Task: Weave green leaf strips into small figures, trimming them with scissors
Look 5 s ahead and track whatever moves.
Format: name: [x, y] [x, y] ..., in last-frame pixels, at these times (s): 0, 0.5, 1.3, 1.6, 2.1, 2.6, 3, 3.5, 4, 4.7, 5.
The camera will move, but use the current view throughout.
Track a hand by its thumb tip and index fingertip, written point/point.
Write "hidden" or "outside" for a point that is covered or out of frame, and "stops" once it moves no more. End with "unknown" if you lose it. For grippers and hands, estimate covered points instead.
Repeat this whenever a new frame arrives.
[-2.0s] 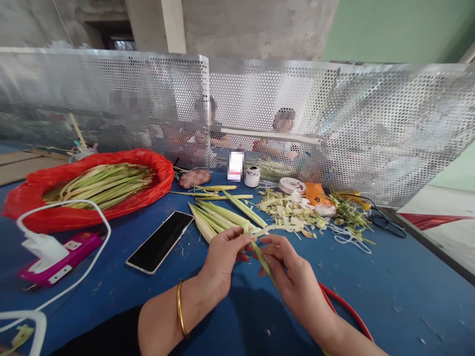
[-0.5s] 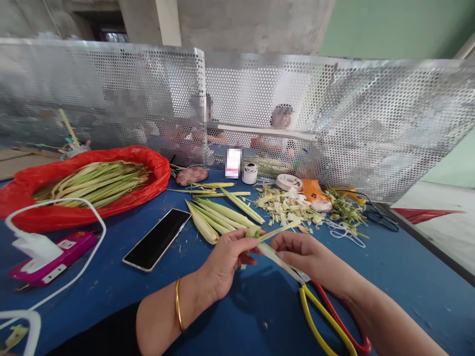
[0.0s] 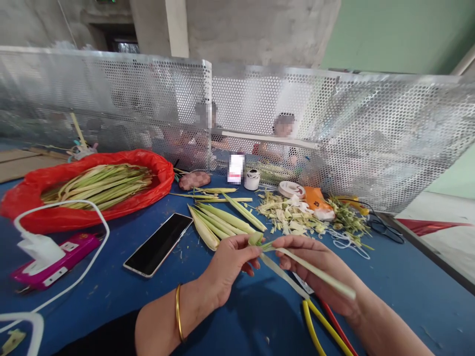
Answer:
woven green leaf strip figure: [259, 243] [259, 245] [263, 251] [261, 248] [259, 257] [262, 272] [262, 260] [260, 260] [252, 251] [251, 243] [248, 236]
left hand: [266, 249]/[265, 248] [265, 251]/[264, 250] [267, 255]/[261, 253] [266, 252]/[263, 252] [257, 262]/[259, 261] [261, 281]/[255, 286] [269, 280]/[266, 274] [270, 267]/[268, 276] [259, 253]/[261, 261] [259, 249]/[262, 252] [254, 243]/[261, 244]
right hand: [283, 249]/[274, 245] [288, 235]/[284, 246] [272, 241]/[277, 257] [269, 244]/[275, 259] [253, 243]/[260, 253] [262, 213]/[268, 231] [272, 208]/[276, 225] [263, 219]/[266, 230] [290, 222]/[286, 227] [309, 248]/[308, 242] [248, 270]/[244, 271]

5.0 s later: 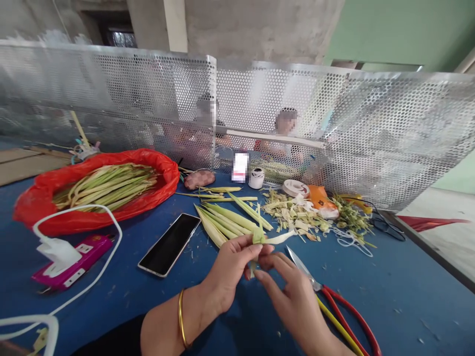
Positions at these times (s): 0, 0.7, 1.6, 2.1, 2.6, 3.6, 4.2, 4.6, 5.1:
woven green leaf strip figure: [259, 238] [255, 238] [261, 248] [260, 248] [259, 245] [260, 251] [268, 260] [269, 267] [267, 265]
left hand: [266, 245]/[271, 245] [262, 243]/[267, 243] [272, 259]/[267, 257] [270, 254]/[265, 247] [266, 250]/[262, 242] [269, 252]/[263, 251] [273, 250]/[266, 267] [276, 267]/[278, 272] [280, 269]/[273, 277]
right hand: [261, 271]/[256, 272] [252, 278]/[255, 296] [276, 258]/[272, 268] [271, 260]/[278, 281] [274, 257]/[279, 277] [268, 263]/[271, 282] [274, 247]/[272, 254] [285, 248]/[283, 241] [266, 256]/[267, 268]

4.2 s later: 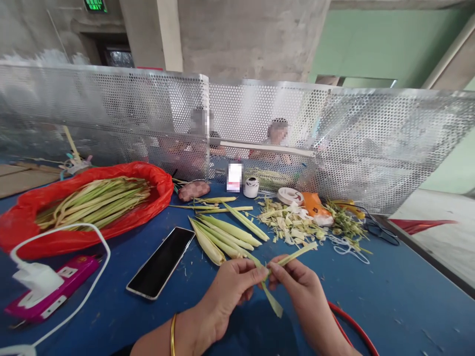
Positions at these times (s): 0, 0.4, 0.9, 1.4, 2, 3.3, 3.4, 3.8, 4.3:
woven green leaf strip figure: [264, 275] [266, 282] [264, 281] [267, 286] [271, 290] [269, 283] [269, 286] [272, 289] [264, 263]
left hand: [269, 264]/[263, 283] [273, 282]/[276, 288] [277, 284]/[271, 294] [270, 294]/[278, 307] [279, 285]/[285, 308] [277, 275]/[276, 291] [278, 281]/[276, 295] [280, 288]/[280, 303] [270, 265]/[275, 262]
right hand: [269, 261]/[268, 268] [281, 261]/[279, 254] [262, 271]/[264, 284] [264, 272]/[271, 285] [265, 265]/[274, 280] [275, 256]/[273, 269] [275, 256]/[274, 272] [280, 252]/[279, 268] [258, 280]/[256, 292]

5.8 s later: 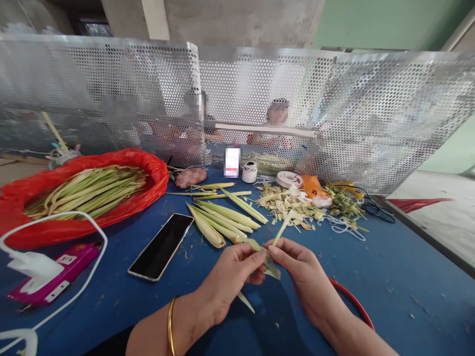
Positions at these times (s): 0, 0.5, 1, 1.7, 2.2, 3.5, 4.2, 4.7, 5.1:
woven green leaf strip figure: [266, 255] [263, 260] [271, 276] [254, 247] [253, 249] [265, 251] [265, 250] [269, 255] [276, 246]
left hand: [272, 249]/[272, 262] [272, 254]/[272, 267] [282, 273]/[277, 299] [270, 250]/[264, 247] [265, 251]/[262, 244] [265, 245]/[270, 260] [266, 252]/[272, 255] [269, 262]/[280, 257] [269, 254]/[274, 246]
right hand: [268, 244]/[268, 254] [281, 241]/[289, 264] [264, 250]/[270, 268] [254, 265]/[260, 275] [260, 265]/[271, 293] [282, 239]/[276, 241] [267, 247]/[263, 245] [278, 240]/[276, 248] [279, 239]/[277, 244]

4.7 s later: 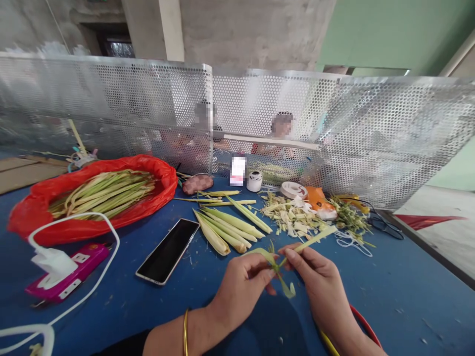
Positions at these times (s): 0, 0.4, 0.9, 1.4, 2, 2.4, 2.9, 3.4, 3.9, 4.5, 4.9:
woven green leaf strip figure: [275, 264] [281, 255] [276, 270] [276, 286] [254, 255] [246, 249] [259, 266] [263, 266] [269, 264] [253, 252] [273, 268]
left hand: [275, 270]/[286, 267] [275, 262]/[279, 255] [279, 275]/[278, 262] [284, 287]/[284, 305] [263, 244]/[267, 253] [251, 237]/[258, 241] [270, 254]/[274, 265] [269, 252]/[269, 262] [271, 266]/[276, 261] [259, 250]/[258, 248] [275, 273]/[281, 278]
right hand: [283, 249]/[281, 258] [285, 248]/[283, 254] [274, 261]/[282, 276] [277, 264]/[283, 279] [271, 301]/[252, 286] [258, 296]/[246, 286] [267, 292]/[254, 293] [271, 255]/[275, 268] [274, 253]/[276, 264] [267, 274]/[258, 263] [281, 260]/[272, 263]

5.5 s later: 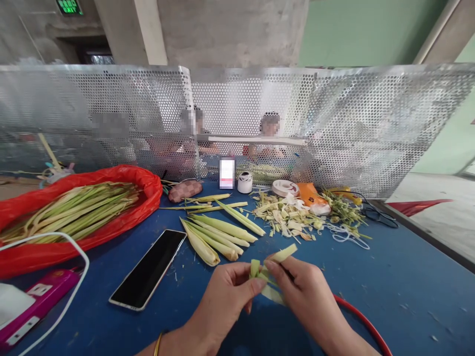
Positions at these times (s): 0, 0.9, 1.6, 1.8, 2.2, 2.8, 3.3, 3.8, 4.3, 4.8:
woven green leaf strip figure: [260, 272] [251, 265] [256, 265] [260, 269] [267, 290] [282, 327] [268, 288] [265, 287] [257, 275] [253, 265]
left hand: [272, 277]/[268, 288] [260, 267]/[254, 267] [261, 270]/[251, 266] [267, 279]/[257, 275] [271, 295]/[266, 294] [290, 352]/outside [280, 302]/[283, 307] [279, 287]/[285, 314] [270, 272]/[272, 301] [268, 274]/[272, 277]
right hand: [267, 262]/[270, 278] [284, 255]/[279, 271] [268, 272]/[280, 294] [266, 270]/[277, 293] [262, 270]/[264, 280] [277, 248]/[284, 265] [284, 245]/[286, 251] [265, 262]/[278, 283] [286, 251]/[287, 255] [248, 286]/[249, 299]

